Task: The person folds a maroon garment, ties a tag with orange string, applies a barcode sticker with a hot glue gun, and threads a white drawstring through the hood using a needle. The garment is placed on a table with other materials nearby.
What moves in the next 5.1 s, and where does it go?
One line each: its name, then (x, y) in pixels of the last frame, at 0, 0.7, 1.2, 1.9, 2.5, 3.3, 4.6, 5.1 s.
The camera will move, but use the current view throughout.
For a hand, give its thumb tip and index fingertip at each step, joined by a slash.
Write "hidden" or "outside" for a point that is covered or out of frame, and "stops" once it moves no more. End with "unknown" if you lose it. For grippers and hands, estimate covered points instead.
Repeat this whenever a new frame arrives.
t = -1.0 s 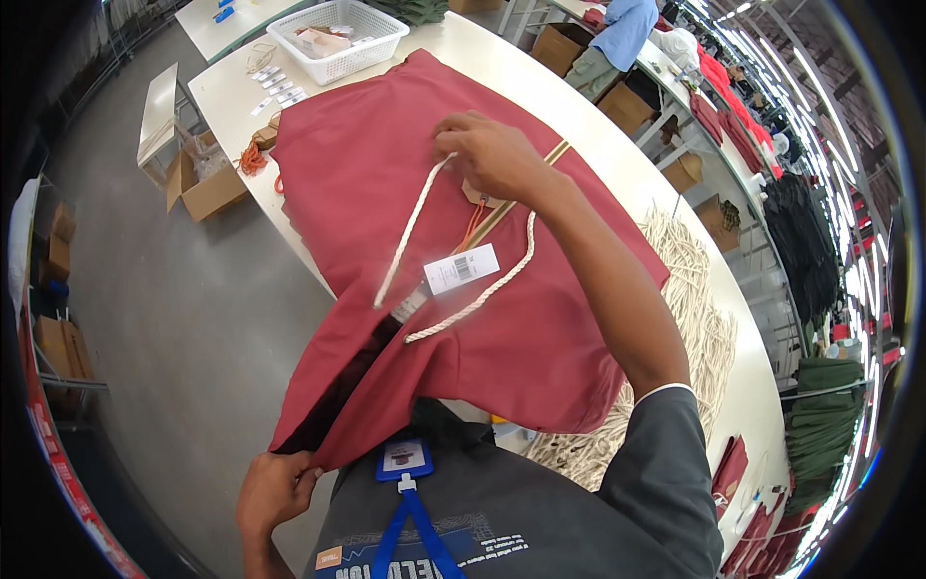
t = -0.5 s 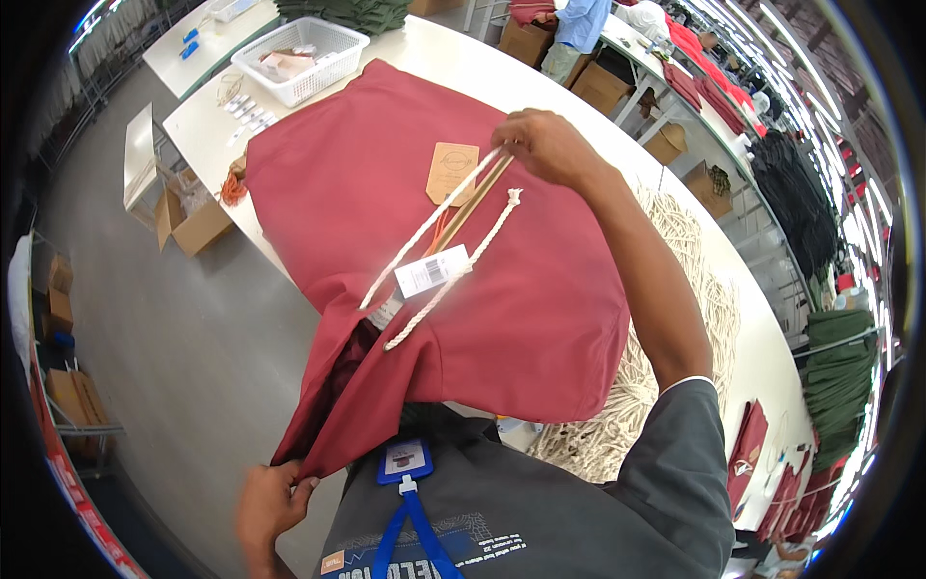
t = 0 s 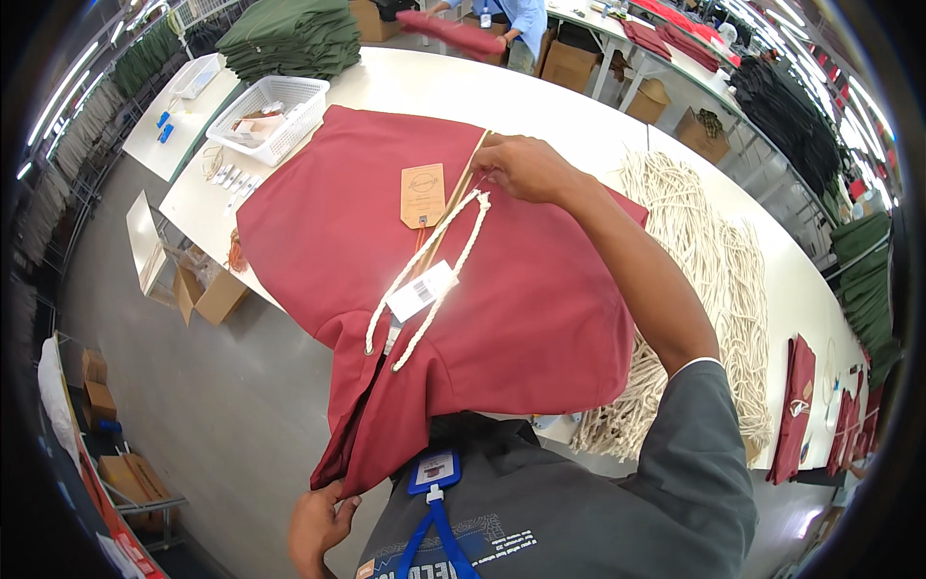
maroon hooded garment: (427, 275) (426, 275) (432, 271) (446, 251) stops
white drawstring: (417, 261) (428, 249) (422, 261) (446, 307) (430, 316) (446, 300) (478, 380) (503, 362)
left hand: (356, 504)/(352, 490) (355, 504)/(343, 497) (322, 427)/(317, 404) (448, 315)/(476, 318) (406, 326)/(418, 350) (437, 300)/(442, 323) (463, 367)/(451, 392) (473, 351)/(472, 361)
right hand: (491, 175)/(479, 173) (496, 154)/(494, 156) (475, 172)/(471, 167) (550, 195)/(514, 182) (699, 213)/(664, 220) (461, 307)/(475, 314) (494, 396)/(500, 373) (552, 369)/(554, 358)

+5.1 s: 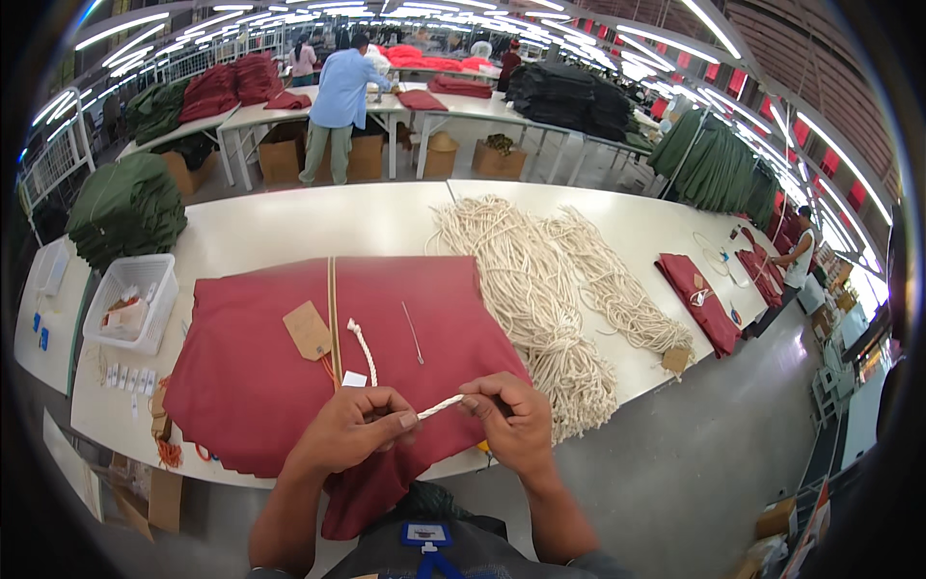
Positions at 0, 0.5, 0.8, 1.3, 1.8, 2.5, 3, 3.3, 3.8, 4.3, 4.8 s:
white drawstring: (434, 410) (419, 397) (404, 417) (419, 401) (403, 386) (411, 387) (400, 389) (397, 387) stops
left hand: (410, 414)/(414, 423) (410, 394)/(420, 388) (415, 422)/(417, 424) (430, 410)/(422, 399) (414, 394)/(411, 379) (409, 395)/(403, 377) (396, 395)/(390, 384) (395, 389)/(384, 387) (387, 387)/(388, 382) (392, 393)/(394, 386) (390, 387)/(392, 378)
right hand: (468, 395)/(464, 388) (429, 416)/(431, 409) (416, 409)/(417, 405) (436, 398)/(438, 400) (424, 378)/(428, 384) (431, 368)/(433, 385) (410, 387)/(407, 393) (410, 381)/(411, 386) (402, 373)/(403, 381) (406, 373)/(405, 373) (403, 390)/(404, 378)

